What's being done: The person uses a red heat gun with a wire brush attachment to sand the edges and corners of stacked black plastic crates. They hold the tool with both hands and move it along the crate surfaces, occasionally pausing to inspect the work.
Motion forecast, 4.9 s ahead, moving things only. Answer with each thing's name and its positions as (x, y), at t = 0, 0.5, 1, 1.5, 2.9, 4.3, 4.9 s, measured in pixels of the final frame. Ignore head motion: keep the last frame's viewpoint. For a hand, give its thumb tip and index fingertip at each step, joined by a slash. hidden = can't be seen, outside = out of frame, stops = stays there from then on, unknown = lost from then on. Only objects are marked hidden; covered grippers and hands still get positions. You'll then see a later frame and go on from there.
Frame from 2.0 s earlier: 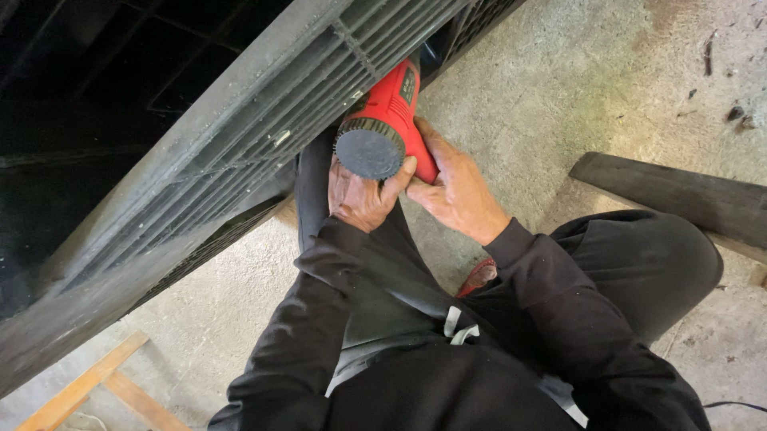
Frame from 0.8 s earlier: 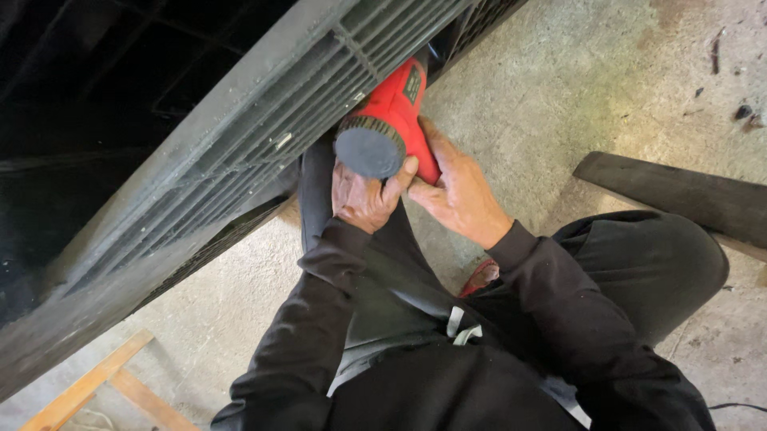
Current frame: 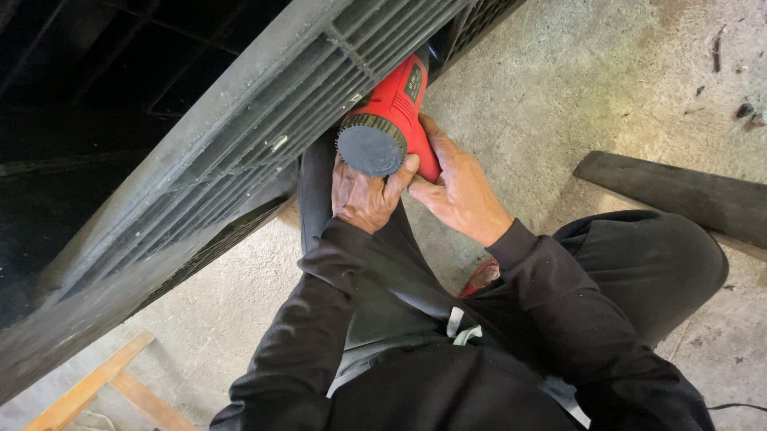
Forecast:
red heat gun: (392, 115) (390, 127) (373, 161) (359, 146) (583, 271) (527, 252) (464, 212)
left hand: (416, 162)/(400, 141) (407, 179)/(395, 160) (339, 210)/(343, 181) (331, 201)/(331, 190) (303, 100)/(294, 84) (312, 74)/(289, 60) (321, 108)/(315, 94)
right hand: (414, 180)/(418, 112) (414, 186)/(420, 128) (404, 220)/(405, 163) (389, 199)/(389, 146) (578, 357)/(546, 309) (517, 331)/(493, 287) (449, 288)/(453, 241)

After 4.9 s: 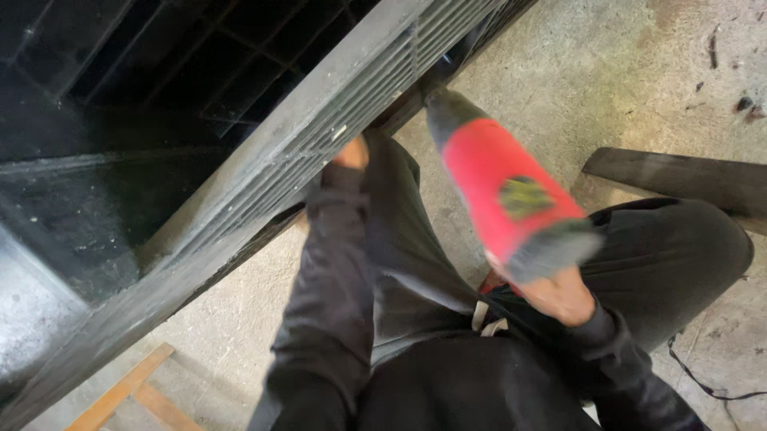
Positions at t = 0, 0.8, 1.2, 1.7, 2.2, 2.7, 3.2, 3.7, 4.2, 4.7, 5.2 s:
red heat gun: (503, 192) (417, 125) (425, 122) (435, 112) stops
left hand: (356, 106)/(348, 94) (365, 193)/(374, 200) (460, 170)/(421, 100) (472, 42)/outside (466, 37)/outside (472, 34)/outside (465, 25)/outside (468, 23)/outside (473, 24)/outside (467, 20)/outside (462, 24)/outside
right hand: (494, 263)/(493, 221) (439, 183)/(450, 125) (442, 182)/(455, 123) (450, 176)/(464, 117) stops

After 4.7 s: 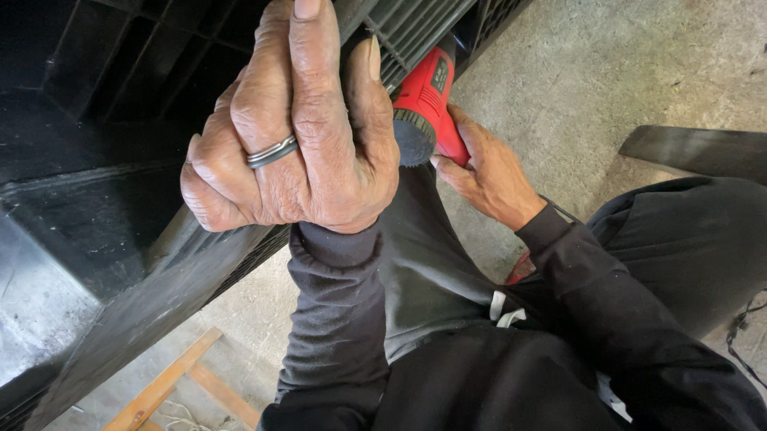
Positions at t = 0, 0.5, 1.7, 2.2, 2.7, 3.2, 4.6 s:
red heat gun: (423, 99) (424, 98) (424, 100) (424, 99) (427, 120) (758, 212) (584, 117)
left hand: (366, 25)/outside (364, 29)/outside (368, 25)/outside (363, 26)/outside (365, 37)/outside (525, 194)/(513, 165) (616, 147)/(576, 88)
right hand: (439, 165)/(450, 104) (439, 164)/(451, 102) (439, 165)/(450, 103) (438, 166)/(449, 103) (452, 190)/(462, 129) (662, 303)/(666, 253) (561, 129)/(555, 114)

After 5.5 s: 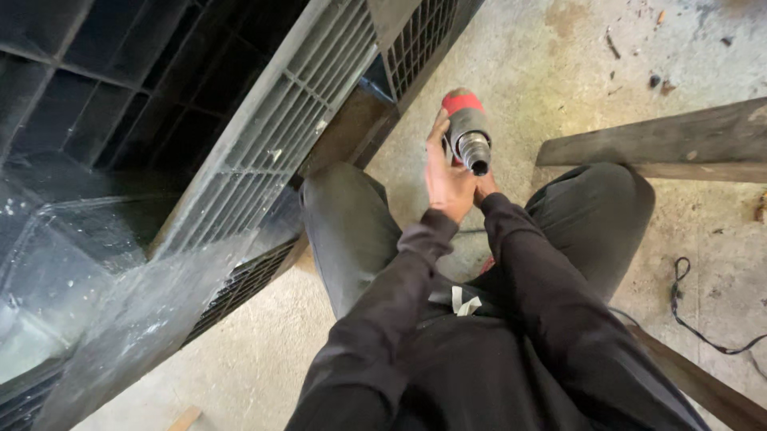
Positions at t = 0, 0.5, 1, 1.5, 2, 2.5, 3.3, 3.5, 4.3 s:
red heat gun: (465, 126) (446, 133) (445, 130) (444, 129) (467, 144) (449, 162) (474, 152) (476, 152) (466, 157)
left hand: (474, 160)/(443, 119) (441, 231)/(430, 261) (429, 337)/(413, 267) (497, 312)/(486, 245) (364, 209)/(354, 191) (429, 170)/(449, 159) (483, 194)/(447, 144) stops
right hand: (448, 148)/(447, 139) (436, 153)/(435, 140) (439, 168)/(439, 156) (441, 180)/(445, 171) (454, 201)/(470, 185) (454, 222)/(478, 191) (465, 219)/(479, 180) (464, 221)/(474, 193) (461, 224)/(466, 193)

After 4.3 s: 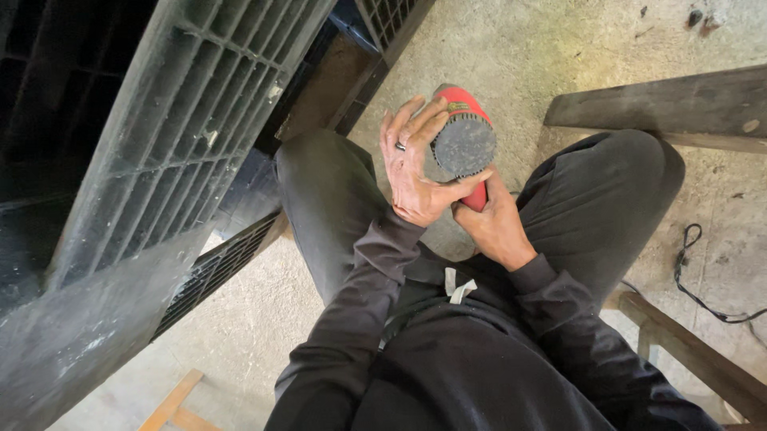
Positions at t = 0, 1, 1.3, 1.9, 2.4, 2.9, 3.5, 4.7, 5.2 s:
red heat gun: (463, 129) (447, 132) (453, 132) (441, 134) (441, 136) (445, 132) (444, 136) (490, 227) (475, 223)
left hand: (485, 170)/(441, 117) (472, 163)/(413, 118) (476, 161)/(428, 113) (464, 186)/(412, 111) (441, 188)/(428, 117) (453, 180)/(410, 107) (455, 177)/(422, 118) (285, 69)/(315, 48) (282, 63)/(311, 42)
right hand: (456, 206)/(462, 169) (445, 201)/(457, 166) (447, 202)/(459, 165) (450, 211)/(469, 160) (449, 212)/(460, 160) (448, 208)/(456, 161) (445, 210)/(449, 167) (488, 314)/(483, 298) (476, 315)/(471, 296)

